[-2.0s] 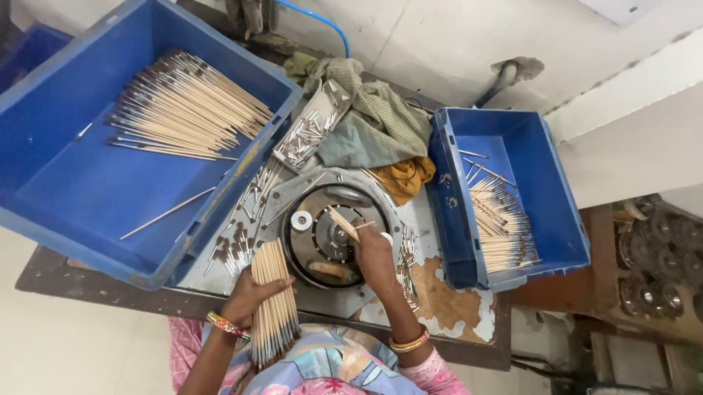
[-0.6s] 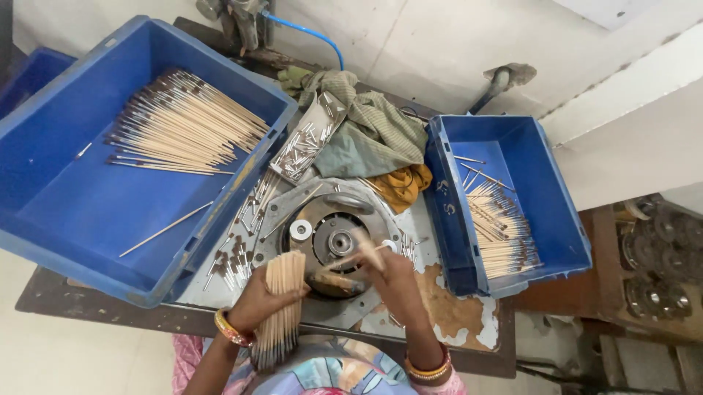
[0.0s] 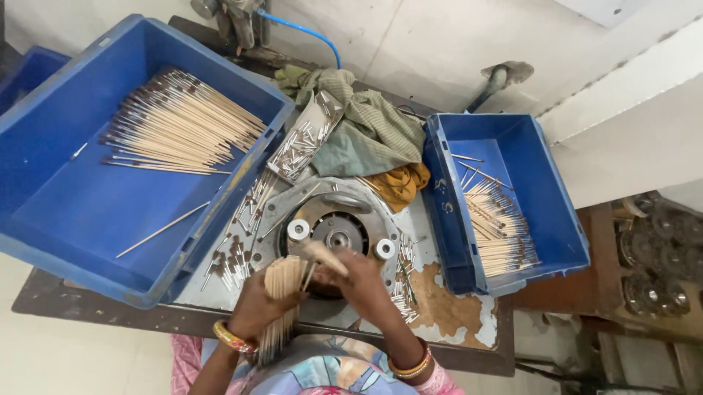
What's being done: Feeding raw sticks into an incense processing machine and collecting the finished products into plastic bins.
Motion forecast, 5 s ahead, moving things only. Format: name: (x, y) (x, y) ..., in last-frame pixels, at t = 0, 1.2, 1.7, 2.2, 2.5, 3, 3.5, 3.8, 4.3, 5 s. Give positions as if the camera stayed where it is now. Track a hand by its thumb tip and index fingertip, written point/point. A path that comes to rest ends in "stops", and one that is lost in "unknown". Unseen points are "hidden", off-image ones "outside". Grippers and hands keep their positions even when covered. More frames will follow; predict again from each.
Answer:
large bundle of wooden sticks: (280, 305) (271, 319) (281, 310) (287, 310) (285, 311) (266, 321) (251, 318) (258, 326) (288, 300) (279, 309)
small bunch of wooden sticks: (327, 259) (348, 236) (377, 230) (377, 236) (374, 238) (336, 302) (433, 232) (348, 244) (313, 293) (331, 263)
left hand: (303, 295)/(298, 270) (285, 301)/(281, 283) (290, 294)/(288, 271) (297, 295)/(295, 275) (295, 297)/(294, 276) (288, 305)/(282, 283) (262, 290)/(259, 284) (268, 303)/(265, 295) (308, 312)/(308, 282) (300, 300)/(295, 283)
right hand: (329, 271)/(324, 256) (357, 250)/(359, 230) (360, 246)/(357, 251) (356, 247)/(349, 248) (356, 251)/(345, 250) (321, 320)/(317, 328) (408, 238)/(402, 241) (354, 255)/(357, 239) (330, 304)/(326, 292) (326, 278)/(324, 264)

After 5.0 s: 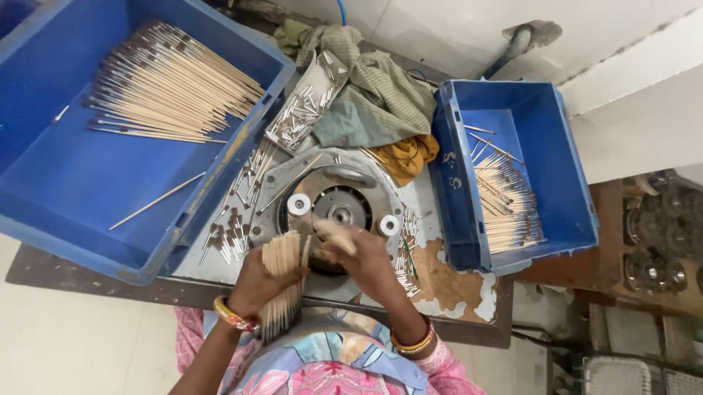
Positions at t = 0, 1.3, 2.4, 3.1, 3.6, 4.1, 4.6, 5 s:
large bundle of wooden sticks: (282, 281) (277, 285) (284, 278) (279, 285) (287, 283) (287, 282) (274, 293) (289, 273)
small bunch of wooden sticks: (337, 237) (346, 211) (356, 219) (344, 217) (348, 227) (339, 254) (342, 222) (308, 269)
left hand: (304, 272)/(298, 255) (288, 270)/(282, 254) (302, 267)/(295, 247) (294, 275)/(291, 264) (305, 276)/(298, 264) (310, 283)/(305, 260) (288, 280)/(285, 265) (308, 283)/(308, 255)
right hand: (331, 252)/(329, 237) (359, 229)/(363, 207) (352, 227)/(345, 216) (356, 231)/(354, 212) (370, 247)/(364, 227) (335, 265)/(334, 247) (359, 232)/(356, 216) (327, 281)/(326, 267)

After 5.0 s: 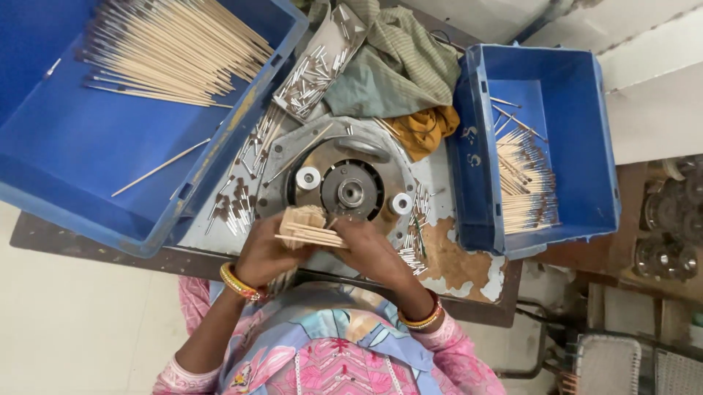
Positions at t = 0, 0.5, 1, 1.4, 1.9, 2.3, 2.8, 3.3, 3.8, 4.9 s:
large bundle of wooden sticks: (294, 239) (281, 261) (287, 248) (277, 258) (289, 257) (287, 256) (285, 257) (301, 242) (278, 258) (289, 247)
small bunch of wooden sticks: (314, 235) (348, 192) (376, 187) (352, 186) (355, 186) (359, 201) (352, 188) (327, 234) (348, 185) (324, 232)
left hand: (314, 249)/(314, 221) (293, 247)/(291, 232) (308, 237)/(304, 227) (294, 246)/(292, 231) (304, 236)/(300, 221) (304, 251)/(302, 232) (291, 232)/(295, 222) (323, 256)/(327, 228) (295, 244)/(290, 226) (313, 251)/(311, 225)
right hand: (333, 247)/(333, 234) (366, 200)/(360, 186) (385, 204)/(388, 192) (360, 198)/(357, 183) (374, 199)/(372, 185) (359, 207)/(355, 196) (369, 201)/(368, 182) (336, 243)/(340, 232) (360, 194)/(360, 183) (327, 249)/(331, 234)

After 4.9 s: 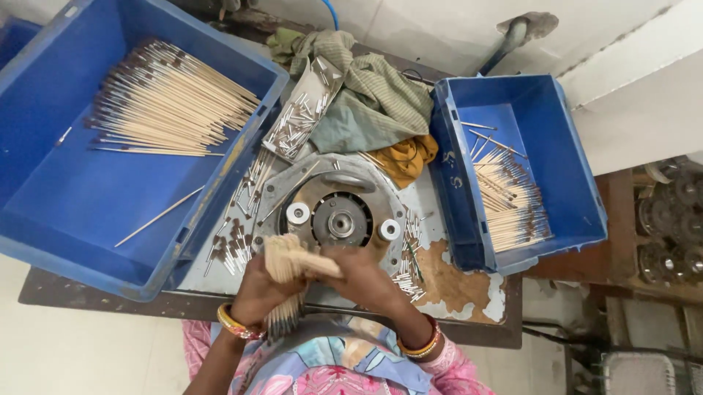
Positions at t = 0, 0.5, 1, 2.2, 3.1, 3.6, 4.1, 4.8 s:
large bundle of wooden sticks: (283, 280) (276, 296) (286, 284) (275, 293) (278, 291) (282, 278) (288, 285) (276, 292)
small bunch of wooden sticks: (315, 262) (335, 218) (359, 244) (342, 216) (343, 215) (358, 215) (350, 232) (343, 217)
left hand: (307, 282)/(303, 257) (282, 281)/(282, 265) (304, 277)/(299, 254) (282, 278)/(281, 265) (291, 281)/(287, 267) (301, 268)/(294, 256) (310, 282)/(306, 267) (288, 280)/(286, 266)
right hand: (319, 279)/(322, 264) (351, 229)/(350, 211) (357, 258)/(351, 243) (354, 225)/(355, 211) (354, 225)/(352, 214) (376, 232)/(374, 218) (346, 241)/(343, 229) (353, 230)/(353, 206)

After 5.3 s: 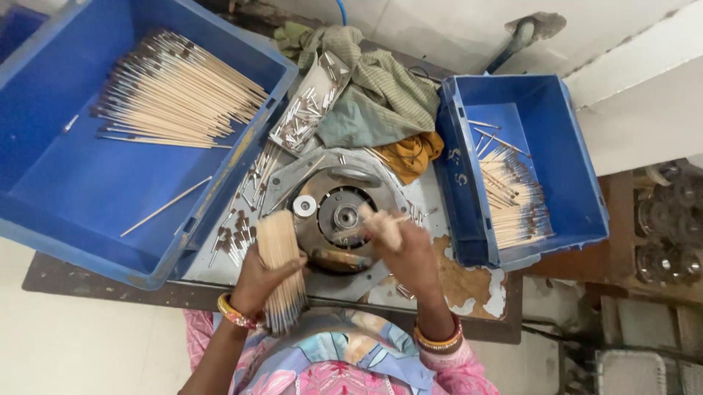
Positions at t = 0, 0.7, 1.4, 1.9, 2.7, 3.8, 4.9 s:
large bundle of wooden sticks: (281, 269) (294, 280) (287, 269) (232, 305) (278, 268) (286, 277) (286, 284)
small bunch of wooden sticks: (382, 228) (366, 237) (368, 259) (485, 239) hidden hidden hidden
small bunch of wooden sticks: hidden hidden hidden hidden (414, 218) (377, 214) (360, 215)
left hand: (301, 263)/(294, 251) (307, 276)/(304, 255) (306, 265)/(299, 252) (241, 300)/(241, 280) (300, 261)/(293, 251) (305, 270)/(302, 263) (295, 275)/(295, 265)
right hand: (373, 241)/(369, 226) (346, 245)/(349, 246) (352, 276)/(347, 267) (486, 244)/(494, 239) (420, 213)/(411, 220) (392, 219)/(388, 217) (364, 221)/(361, 218)

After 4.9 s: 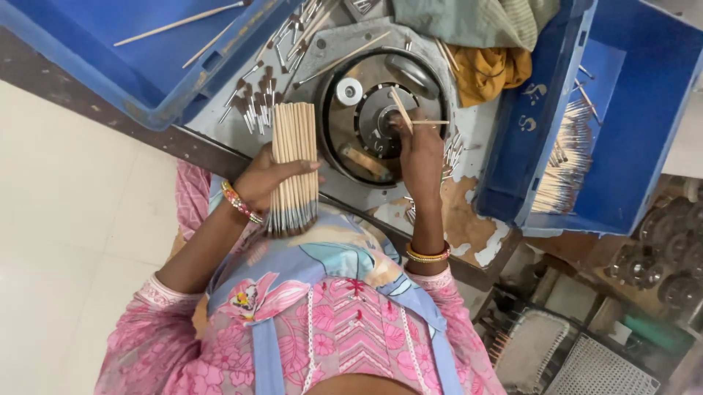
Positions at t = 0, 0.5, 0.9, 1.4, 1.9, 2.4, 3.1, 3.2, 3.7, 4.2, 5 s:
large bundle of wooden sticks: (294, 168) (288, 152) (288, 173) (308, 186) (294, 166) (298, 179) (291, 179) (295, 175) (298, 176) (308, 178) (307, 182)
small bunch of wooden sticks: (403, 114) (480, 143) (397, 117) (370, 174) (404, 131) (397, 157) (399, 125) (421, 134) (396, 113) (358, 164) (381, 153)
left hand: (308, 162)/(308, 149) (318, 158)/(311, 144) (308, 170)/(307, 158) (329, 201)/(335, 175) (317, 167)/(316, 154) (318, 184)/(320, 164) (308, 172)/(309, 161) (316, 178)/(316, 164) (316, 165)/(315, 153) (331, 184)/(332, 158) (329, 183)/(332, 157)
right hand: (406, 124)/(403, 119) (436, 144)/(422, 143) (395, 131)/(396, 123) (372, 183)/(361, 175) (414, 152)/(413, 144) (389, 149)/(382, 147) (398, 134)/(400, 125) (404, 135)/(402, 124) (414, 145)/(415, 133) (367, 166)/(366, 155) (382, 160)/(375, 155)

